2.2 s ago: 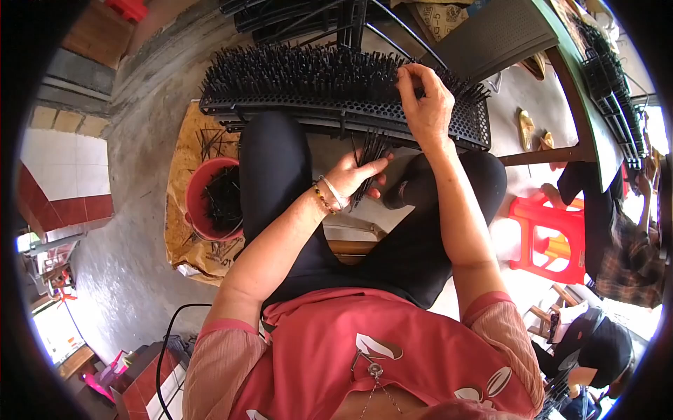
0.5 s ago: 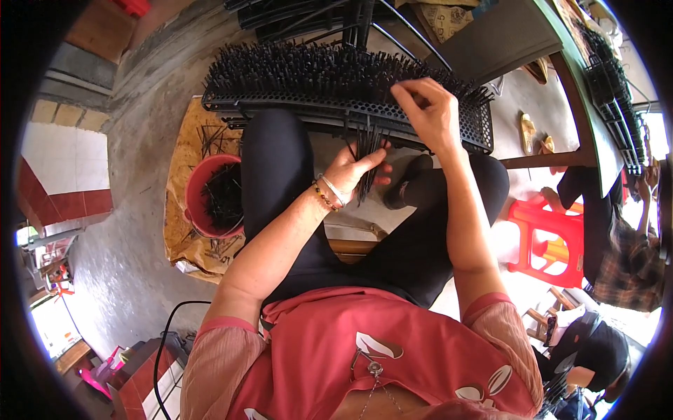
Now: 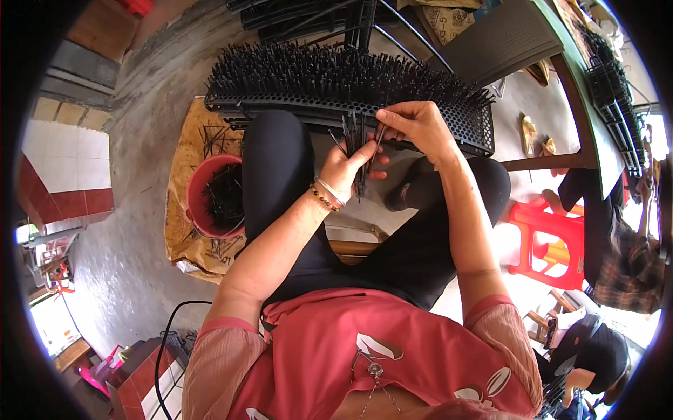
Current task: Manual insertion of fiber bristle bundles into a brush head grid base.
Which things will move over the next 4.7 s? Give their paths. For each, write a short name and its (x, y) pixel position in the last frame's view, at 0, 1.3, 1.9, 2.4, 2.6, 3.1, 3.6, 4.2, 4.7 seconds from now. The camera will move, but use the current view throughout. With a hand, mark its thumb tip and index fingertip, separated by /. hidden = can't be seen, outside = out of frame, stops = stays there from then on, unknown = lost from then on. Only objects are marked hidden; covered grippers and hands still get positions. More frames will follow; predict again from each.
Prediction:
thin black bristle strand: hidden hidden hidden hidden (368, 124) (390, 99) (403, 93) hidden hidden
left hand: (371, 144)/(378, 139) (371, 153)/(380, 155) (372, 152)/(381, 155) (367, 146)/(377, 146) (369, 142)/(379, 142) (367, 144)/(377, 148) (365, 143)/(369, 146) (374, 155)/(378, 156) (376, 154)/(380, 156)
right hand: (381, 115)/(381, 118) (370, 73)/(371, 66) (359, 86)/(355, 73) (368, 105)/(372, 98) (374, 103)/(371, 101) (403, 60)/(400, 53) (428, 55)/(422, 47) (378, 67)/(378, 53) (364, 79)/(363, 66)

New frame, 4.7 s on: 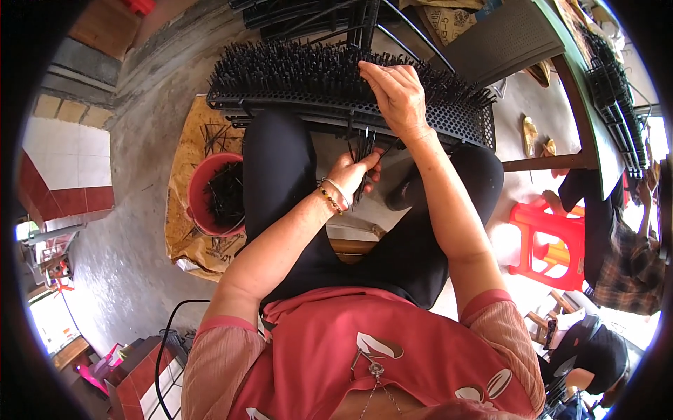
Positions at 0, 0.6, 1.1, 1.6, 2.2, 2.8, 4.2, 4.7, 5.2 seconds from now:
bundle of black bristles: (362, 160) (364, 159) (361, 155) (374, 164) (374, 166) (375, 166) (380, 163) stops
left hand: (378, 153)/(381, 155) (379, 150)/(385, 149) (370, 141)/(382, 141) (376, 160)/(392, 154) (384, 160)/(396, 157) (384, 159)/(395, 157) (394, 164)/(402, 159) (394, 161)/(404, 161) (391, 160)/(401, 155)
right hand: (366, 78)/(365, 65) (401, 71)/(401, 65) (412, 77)/(406, 69) (392, 74)/(388, 63) (369, 88)/(366, 73) (380, 91)/(370, 77) (407, 110)/(402, 113) (433, 79)/(433, 76) (410, 85)/(412, 80)

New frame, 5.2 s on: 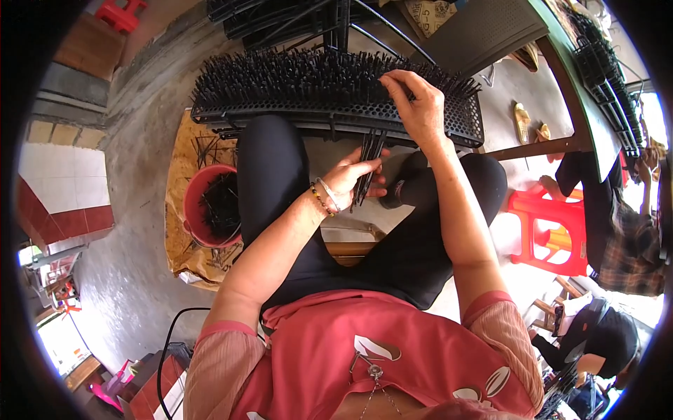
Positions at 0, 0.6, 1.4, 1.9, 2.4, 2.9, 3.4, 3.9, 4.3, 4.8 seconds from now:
thin black bristle strand: hidden hidden (379, 137) (398, 110) (401, 95) hidden hidden hidden hidden hidden
right hand: (388, 82)/(389, 77) (383, 87)/(386, 79) (385, 117)/(385, 118) (418, 84)/(410, 85) (412, 74)/(410, 71) (396, 87)/(398, 78) (394, 91)/(392, 81) (392, 89)/(391, 79) (394, 89)/(391, 77) (390, 94)/(382, 83)

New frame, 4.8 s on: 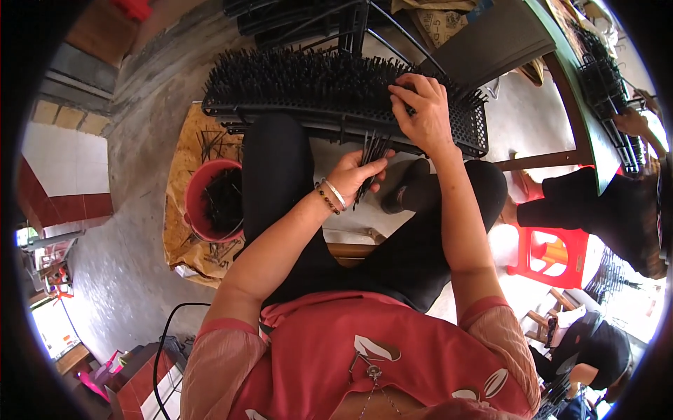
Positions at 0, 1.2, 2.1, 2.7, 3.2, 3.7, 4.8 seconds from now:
right hand: (401, 100)/(394, 89) (408, 84)/(410, 79) (387, 87)/(390, 80) (386, 93)/(391, 84) (385, 94)/(391, 85) (377, 102)/(372, 88) (408, 114)/(403, 117)

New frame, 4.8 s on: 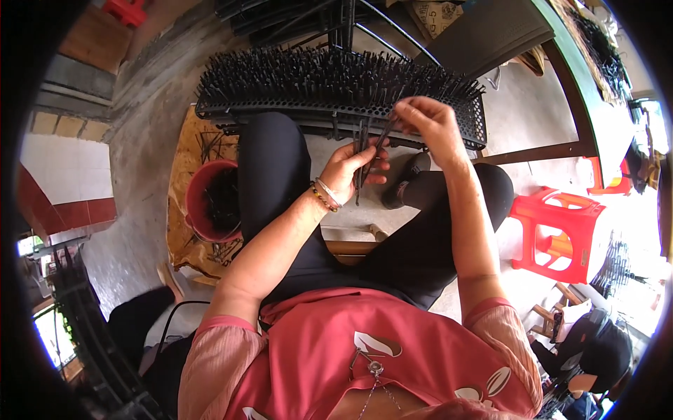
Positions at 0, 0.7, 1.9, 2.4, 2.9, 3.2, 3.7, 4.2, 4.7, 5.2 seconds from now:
thin black bristle strand: (384, 135) (397, 93) hidden hidden hidden hidden hidden hidden hidden hidden
right hand: (401, 108)/(396, 112) (403, 81)/(405, 77) (388, 88)/(389, 81) (388, 90)/(389, 81) (385, 93)/(385, 81) (385, 94)/(380, 78) (389, 93)/(382, 82) (391, 92)/(385, 79) (386, 92)/(380, 80) (393, 89)/(387, 76)

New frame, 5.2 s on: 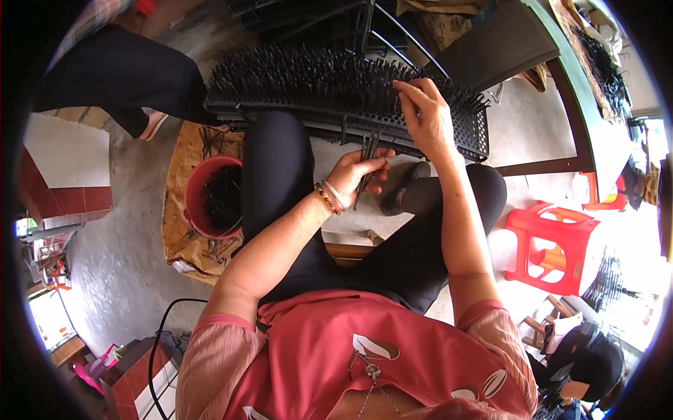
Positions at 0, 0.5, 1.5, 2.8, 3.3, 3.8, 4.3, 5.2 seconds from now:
thin black bristle strand: hidden hidden hidden hidden hidden (379, 144) (423, 106) (423, 98)
right hand: (403, 97)/(398, 84) (401, 105)/(392, 94) (427, 90)/(432, 80) (408, 99)/(409, 91) (404, 100)/(406, 93) (387, 128)/(386, 125) (444, 91)/(440, 86) (435, 90)/(437, 84)

